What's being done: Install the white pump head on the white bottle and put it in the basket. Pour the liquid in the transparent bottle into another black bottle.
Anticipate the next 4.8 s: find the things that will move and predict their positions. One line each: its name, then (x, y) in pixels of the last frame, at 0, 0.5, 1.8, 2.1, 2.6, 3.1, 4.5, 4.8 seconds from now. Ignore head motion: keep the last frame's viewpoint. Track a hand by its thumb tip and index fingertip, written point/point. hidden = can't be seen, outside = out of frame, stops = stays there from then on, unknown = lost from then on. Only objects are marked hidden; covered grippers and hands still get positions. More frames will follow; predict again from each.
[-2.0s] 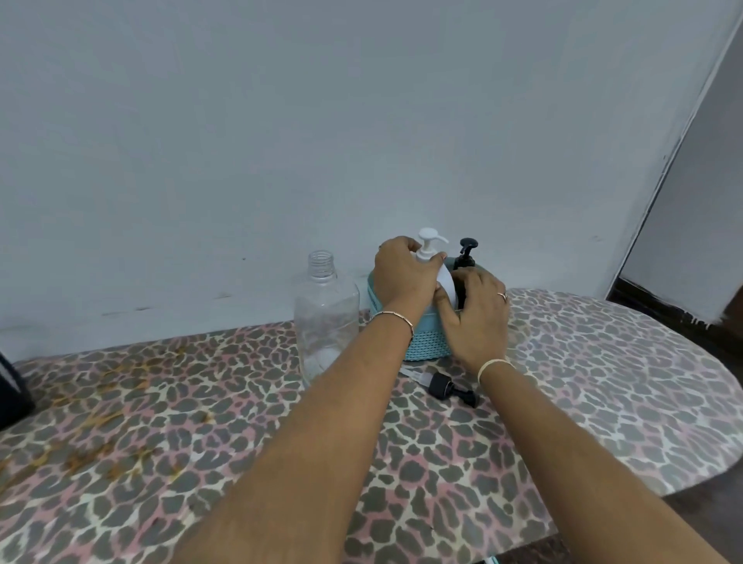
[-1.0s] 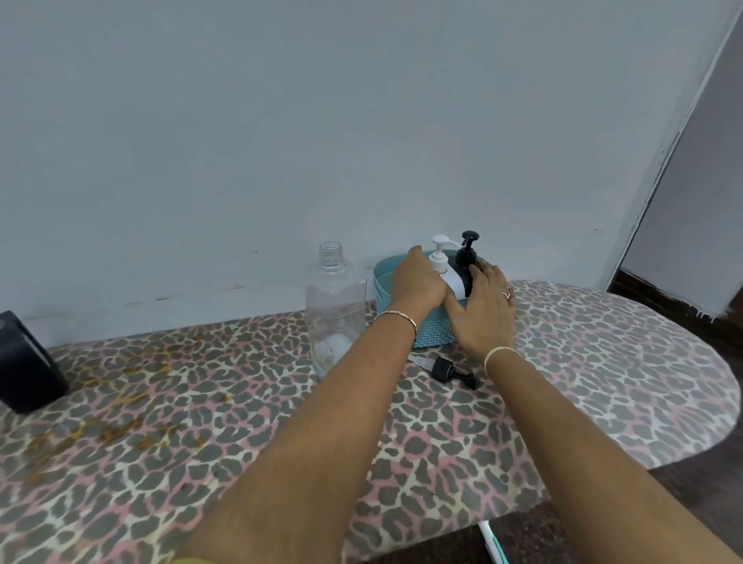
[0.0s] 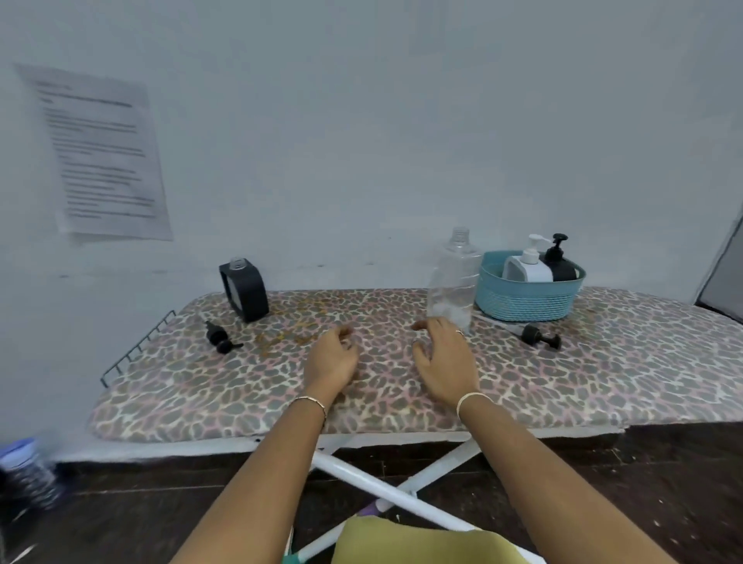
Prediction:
square black bottle with clear window: (245, 292) (246, 291) (332, 304) (369, 314) (382, 316) stops
large transparent bottle: (454, 283) (454, 283) (454, 283) (454, 283) (454, 283) (455, 283) (446, 269) (446, 267)
left hand: (353, 342)/(348, 326) (265, 312)/(236, 294) (322, 308)/(310, 289) (359, 319)/(348, 294) (384, 326)/(363, 298) (388, 334)/(361, 301) stops
right hand: (416, 340)/(414, 326) (325, 342)/(330, 320) (346, 334)/(360, 325) (398, 322)/(409, 311) (441, 307)/(476, 283) (429, 291)/(467, 275) (467, 288)/(434, 246) (467, 281)/(433, 245)

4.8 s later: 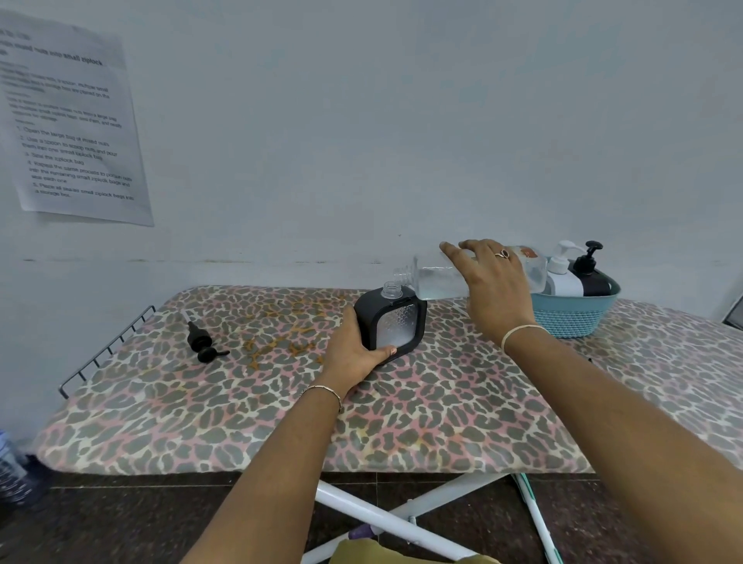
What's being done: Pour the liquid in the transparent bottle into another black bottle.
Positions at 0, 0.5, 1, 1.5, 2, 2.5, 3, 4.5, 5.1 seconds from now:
large transparent bottle: (469, 276) (466, 270) (466, 270) (467, 269) (468, 268) (467, 267) (467, 266) stops
right hand: (493, 293)/(455, 249) (492, 290)/(451, 245) (493, 289)/(451, 246) (493, 288)/(452, 246) (495, 288)/(453, 245) (496, 288)/(452, 245) (493, 286)/(451, 245) (490, 282)/(448, 241) (491, 277)/(448, 241)

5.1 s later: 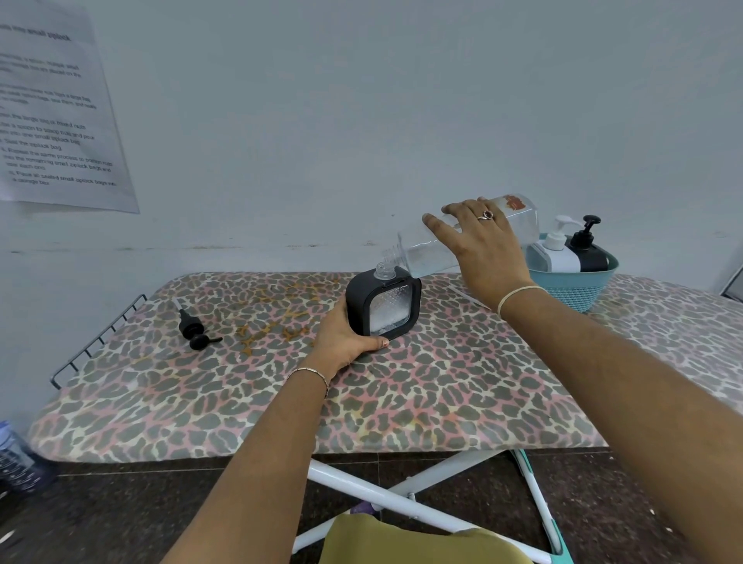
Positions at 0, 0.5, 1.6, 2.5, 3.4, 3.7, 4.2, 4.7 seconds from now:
right hand: (485, 255)/(440, 219) (484, 253)/(441, 218) (482, 248)/(440, 215) (482, 244)/(439, 213) stops

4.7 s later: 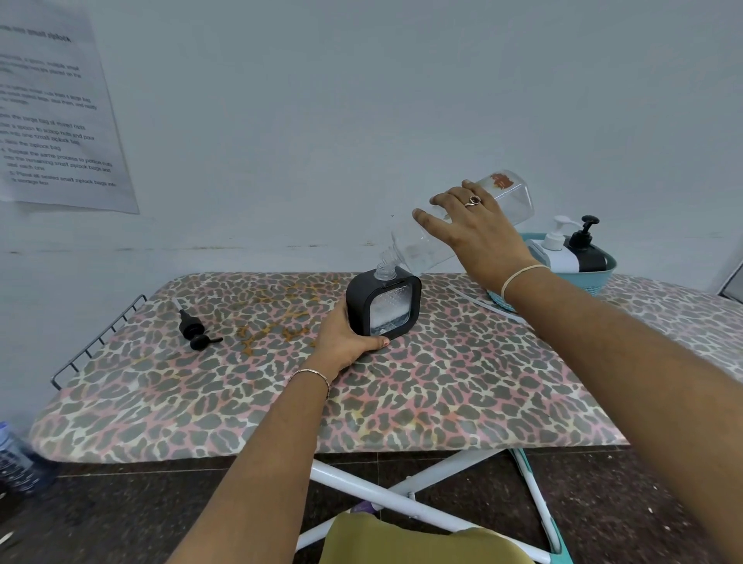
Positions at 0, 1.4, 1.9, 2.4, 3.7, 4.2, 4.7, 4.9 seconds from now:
large transparent bottle: (457, 224) (454, 217) (452, 213) (448, 208) (438, 198) (454, 245) (493, 267) (490, 276)
right hand: (483, 241)/(432, 210) (472, 220)/(425, 202) (464, 211)/(422, 201) (451, 201)/(415, 198) (441, 192)/(402, 197) (465, 262)/(440, 217) (470, 273)/(505, 256) (468, 283)/(503, 268)

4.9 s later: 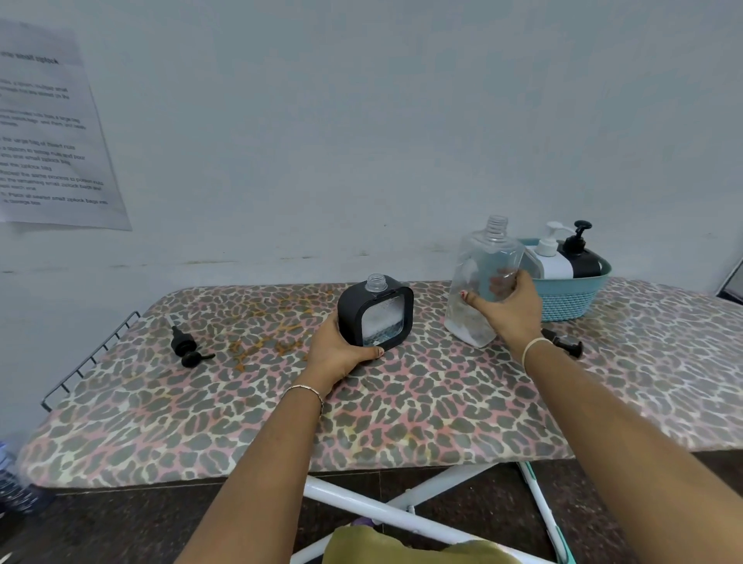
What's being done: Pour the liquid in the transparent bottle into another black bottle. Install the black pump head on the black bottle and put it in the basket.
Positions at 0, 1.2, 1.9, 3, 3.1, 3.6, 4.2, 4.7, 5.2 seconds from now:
black pump head: (185, 347) (185, 347) (195, 353) (283, 233) (299, 222) (359, 229) (373, 243) (374, 269) (377, 270)
left hand: (387, 353)/(359, 317) (375, 351)/(337, 321) (176, 357)/(197, 332) (273, 224)/(282, 227) (286, 210)/(299, 216) (357, 216)/(360, 220) (375, 234)/(374, 235) (394, 270)/(380, 267) (401, 267)/(372, 265)
right hand: (460, 293)/(496, 276) (396, 343)/(443, 323) (337, 340)/(415, 313) (343, 340)/(413, 314) stops

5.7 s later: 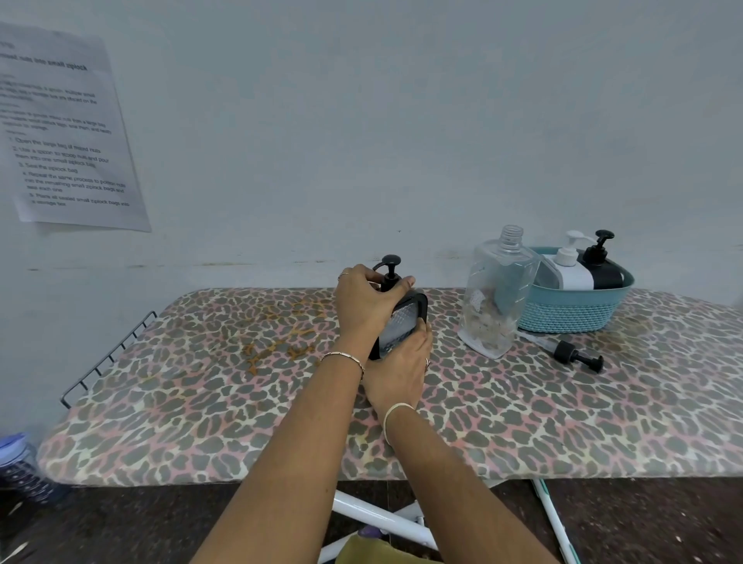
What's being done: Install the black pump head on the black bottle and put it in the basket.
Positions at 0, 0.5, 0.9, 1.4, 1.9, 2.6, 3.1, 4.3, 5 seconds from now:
square black bottle with clear window: (398, 323) (397, 324) (393, 323) (386, 326) (394, 324) (398, 321) (377, 327) stops
black pump head: (390, 277) (392, 278) (393, 276) (384, 278) (391, 277) (390, 274) (366, 276) (375, 281) (376, 283)
left hand: (416, 276)/(387, 280) (414, 281)/(383, 281) (407, 284)/(391, 276) (402, 281)/(374, 282) (407, 286)/(388, 271) (408, 281)/(395, 273) (385, 278)/(367, 276) (402, 290)/(382, 282) (390, 292)/(375, 280)
right hand: (357, 341)/(422, 319) (354, 343)/(422, 320) (354, 342)/(425, 319) (352, 344)/(408, 319) (377, 344)/(408, 322) (393, 340)/(435, 311) (397, 327)/(411, 313) (408, 333)/(411, 317) (410, 335)/(409, 321)

